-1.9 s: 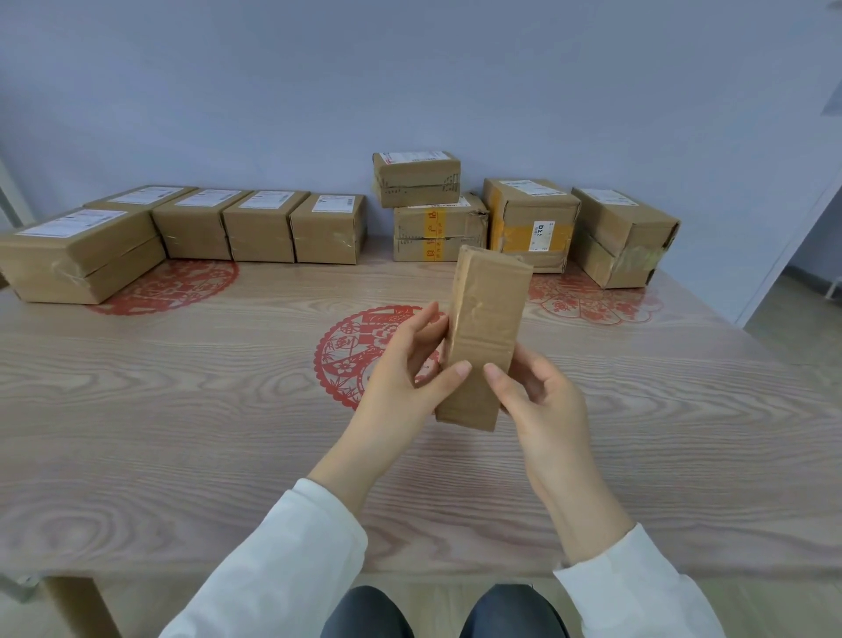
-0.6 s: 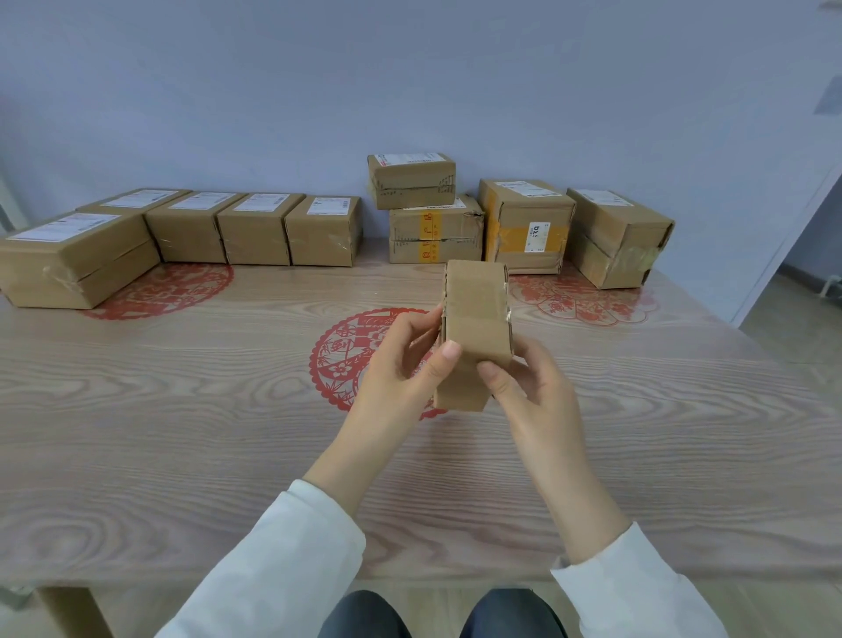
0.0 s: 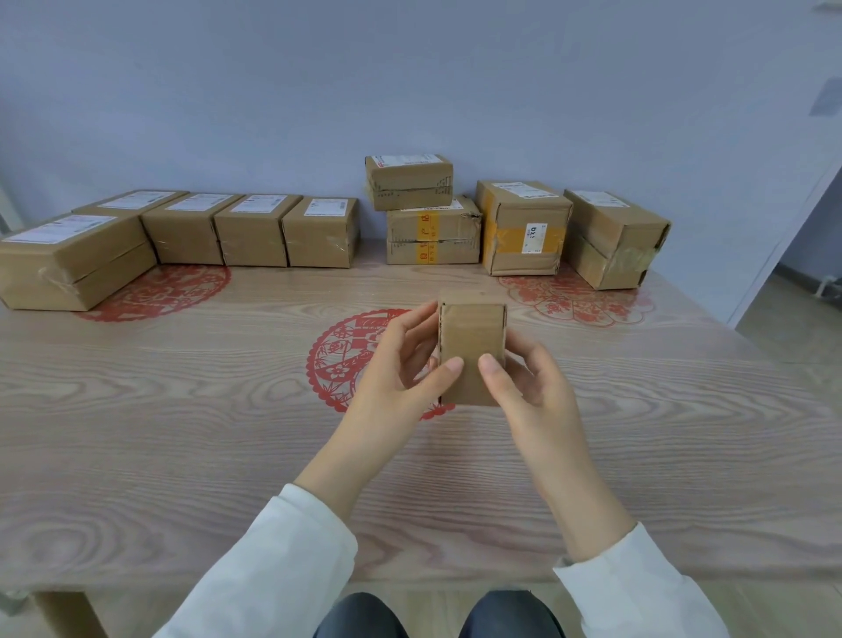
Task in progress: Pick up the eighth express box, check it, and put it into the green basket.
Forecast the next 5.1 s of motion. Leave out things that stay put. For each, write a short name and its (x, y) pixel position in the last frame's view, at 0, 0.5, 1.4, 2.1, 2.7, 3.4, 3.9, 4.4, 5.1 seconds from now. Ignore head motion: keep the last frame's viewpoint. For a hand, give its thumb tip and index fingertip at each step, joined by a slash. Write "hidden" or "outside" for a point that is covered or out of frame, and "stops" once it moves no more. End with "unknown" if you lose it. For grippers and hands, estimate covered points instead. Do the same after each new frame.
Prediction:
small narrow cardboard box: (471, 353) (471, 348) (465, 332) (467, 378) (469, 368) (469, 393) (483, 362) (482, 347) (473, 348)
left hand: (462, 362)/(446, 305) (463, 374)/(451, 313) (460, 364)/(431, 306) (463, 384)/(454, 326) (459, 419)/(451, 328) (442, 404)/(454, 345) (458, 356)/(480, 334) (449, 329)/(414, 312) (424, 330)/(408, 335)
right hand: (468, 362)/(483, 331) (473, 353)/(489, 338) (464, 373)/(484, 337) (477, 359)/(493, 329) (502, 342)/(528, 290) (524, 360)/(526, 351) (520, 325)/(515, 305) (515, 329)/(517, 315) (469, 319)/(481, 317)

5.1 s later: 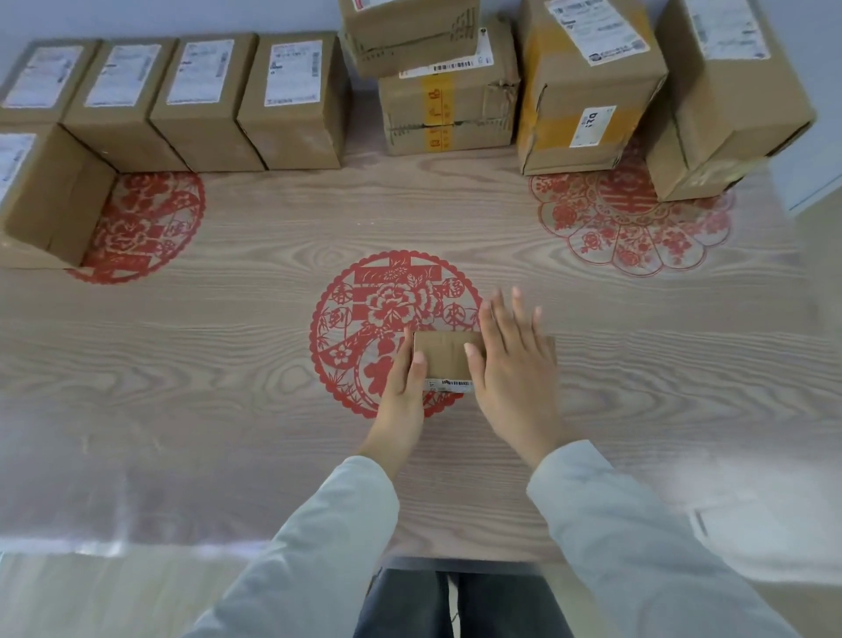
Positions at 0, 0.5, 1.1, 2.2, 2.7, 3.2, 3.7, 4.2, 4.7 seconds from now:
small narrow cardboard box: (474, 362) (473, 361) (479, 365) (473, 382) (474, 384) (475, 386) (499, 361) (621, 317) outside
left hand: (421, 349)/(408, 327) (425, 347)/(412, 323) (432, 373)/(411, 336) (423, 380)/(410, 345) (409, 389)/(387, 358) (476, 445)/(467, 434) (542, 403)/(525, 382) (626, 380)/(597, 337) outside
right hand: (471, 337)/(490, 307) (464, 330)/(491, 313) (510, 382)/(546, 328) (454, 375)/(476, 334) (518, 340)/(547, 304) (527, 344)/(526, 325) (555, 365)/(553, 361) (666, 363)/(672, 365) outside

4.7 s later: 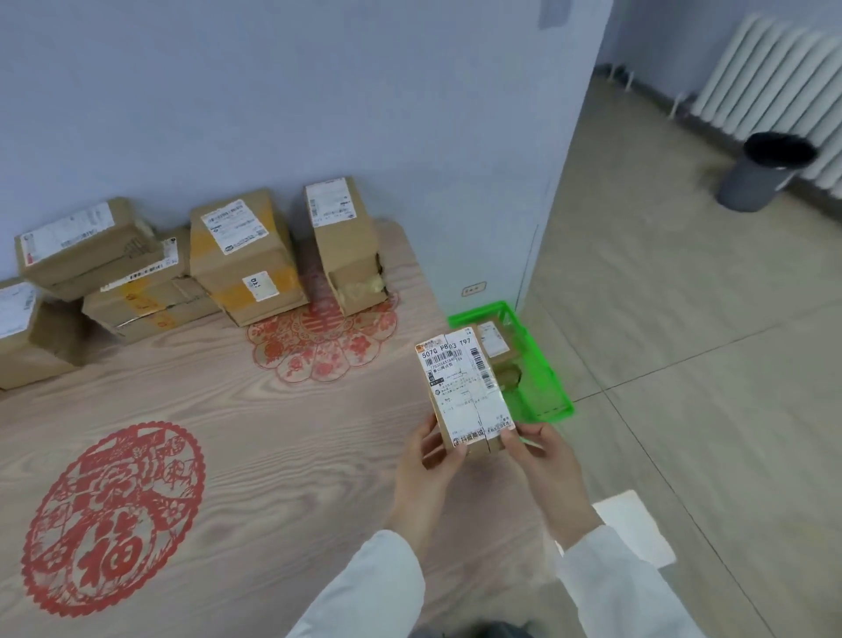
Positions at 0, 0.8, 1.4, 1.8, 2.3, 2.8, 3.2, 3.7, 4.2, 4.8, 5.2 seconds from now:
small narrow cardboard box: (466, 391) (681, 333) (599, 272) (560, 279) (514, 319) (501, 328) (497, 330) stops
left hand: (466, 445)/(443, 410) (674, 374)/(643, 351) (598, 305)/(586, 299) (566, 306)/(560, 303) (517, 342)/(511, 339) (501, 346)/(496, 344) (497, 347)/(490, 347) (496, 342)/(490, 341) (496, 336)/(485, 338) (537, 303)/(526, 308) (542, 324)/(533, 322)
right hand: (502, 431)/(508, 428) (711, 369)/(711, 374) (621, 299)/(626, 299) (580, 300)/(583, 303) (530, 334)/(534, 336) (513, 342)/(517, 343) (510, 341)/(513, 342) (508, 335)/(512, 336) (516, 331)/(524, 334) (554, 301)/(556, 307) (573, 314)/(571, 315)

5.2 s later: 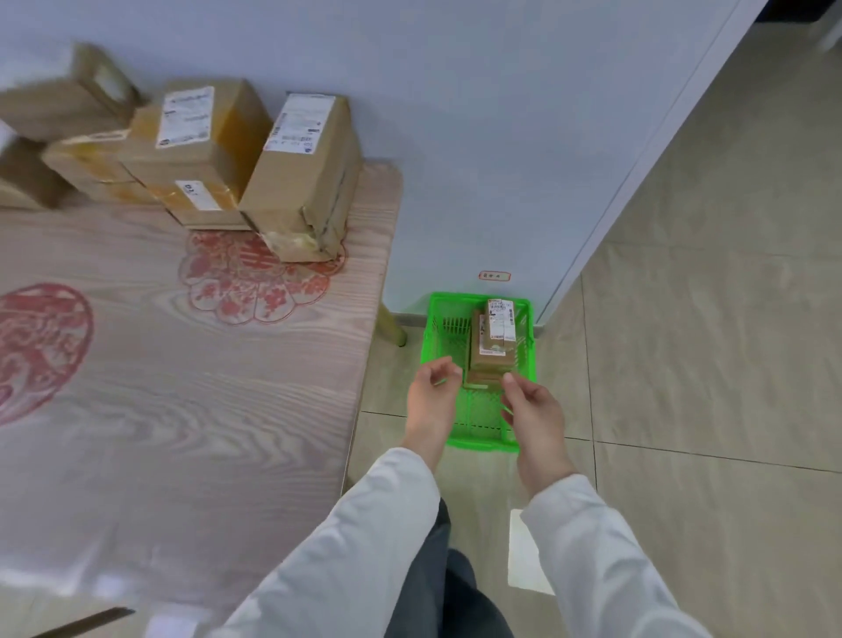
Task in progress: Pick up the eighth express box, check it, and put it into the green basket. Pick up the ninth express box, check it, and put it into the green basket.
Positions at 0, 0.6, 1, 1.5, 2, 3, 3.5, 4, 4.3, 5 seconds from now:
cardboard box with clear-taped ends: (66, 95) (66, 95) (66, 95) (66, 95) (66, 95) (19, 164) (24, 258) (48, 266) (34, 300) outside
left hand: (459, 370)/(454, 361) (256, 364)/(254, 354) (40, 335)/(40, 326) outside outside outside outside outside/(47, 276) outside/(37, 305) outside
right hand: (503, 376)/(505, 375) (306, 364)/(318, 361) (106, 327)/(129, 326) (49, 212)/(109, 219) (57, 93)/(129, 108) outside/(82, 145) outside/(68, 256) outside/(55, 259) outside/(46, 292) outside

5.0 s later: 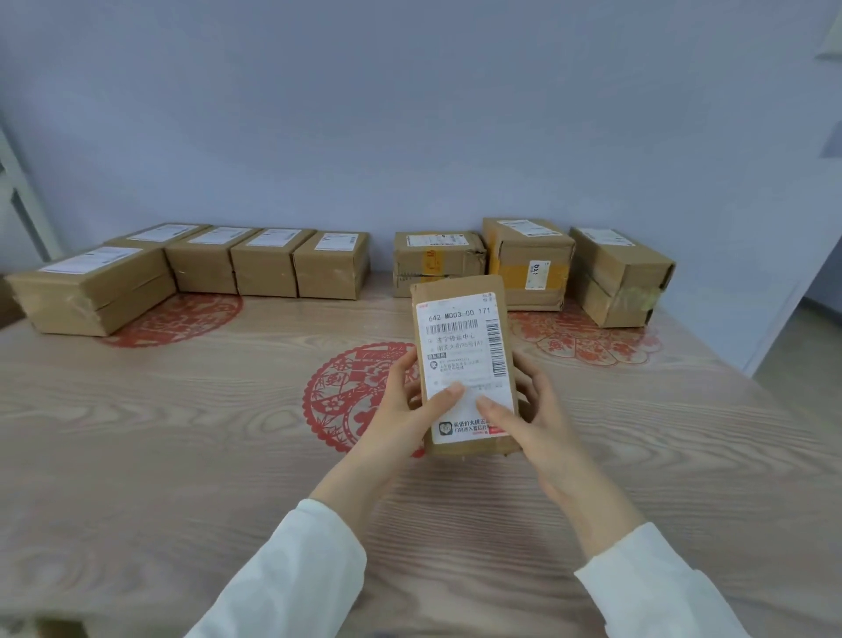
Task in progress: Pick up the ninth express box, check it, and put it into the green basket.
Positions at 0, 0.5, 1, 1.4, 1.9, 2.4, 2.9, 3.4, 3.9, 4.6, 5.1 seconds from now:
cardboard box with clear-taped ends: (466, 366) (471, 393) (474, 397) (479, 369) (477, 363) (472, 365) (469, 360) (481, 363) (475, 377) stops
left hand: (459, 389)/(426, 347) (466, 386)/(425, 335) (478, 388)/(431, 318) (472, 383)/(439, 322) (466, 373)/(434, 325) (472, 383)/(437, 336) (459, 381)/(434, 348) (475, 405)/(438, 345) (472, 389)/(431, 335) (470, 375)/(434, 334) (467, 370)/(440, 348)
right hand: (471, 402)/(502, 346) (484, 393)/(499, 346) (489, 369)/(506, 339) (495, 358)/(503, 325) (486, 373)/(502, 349) (483, 380)/(502, 361) (501, 380)/(505, 372) (494, 385)/(515, 356) (488, 382)/(507, 350) (491, 381)/(500, 356) (494, 375)/(501, 350)

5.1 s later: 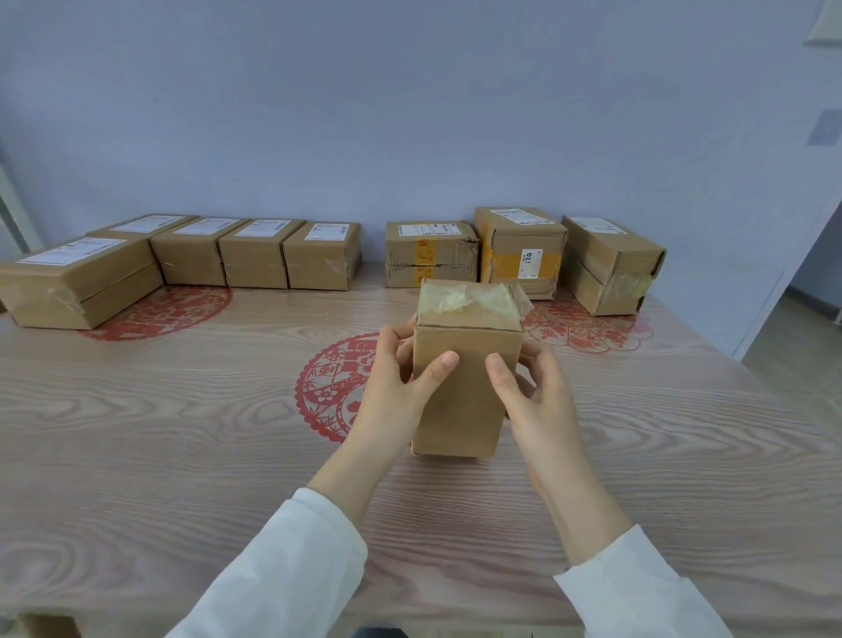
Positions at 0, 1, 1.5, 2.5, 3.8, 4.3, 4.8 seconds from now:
cardboard box with clear-taped ends: (464, 367) (468, 337) (463, 348) (465, 336) (472, 334) (474, 348) (478, 335)
left hand: (460, 356)/(433, 335) (467, 345)/(426, 330) (461, 362)/(431, 316) (493, 407)/(426, 312) (463, 369)/(433, 311) (472, 382)/(436, 317) (474, 381)/(443, 316)
right hand: (488, 360)/(494, 336) (484, 357)/(493, 341) (484, 356)/(501, 330) (507, 352)/(498, 343) (472, 370)/(507, 348) (467, 375)/(504, 340) (489, 377)/(511, 348)

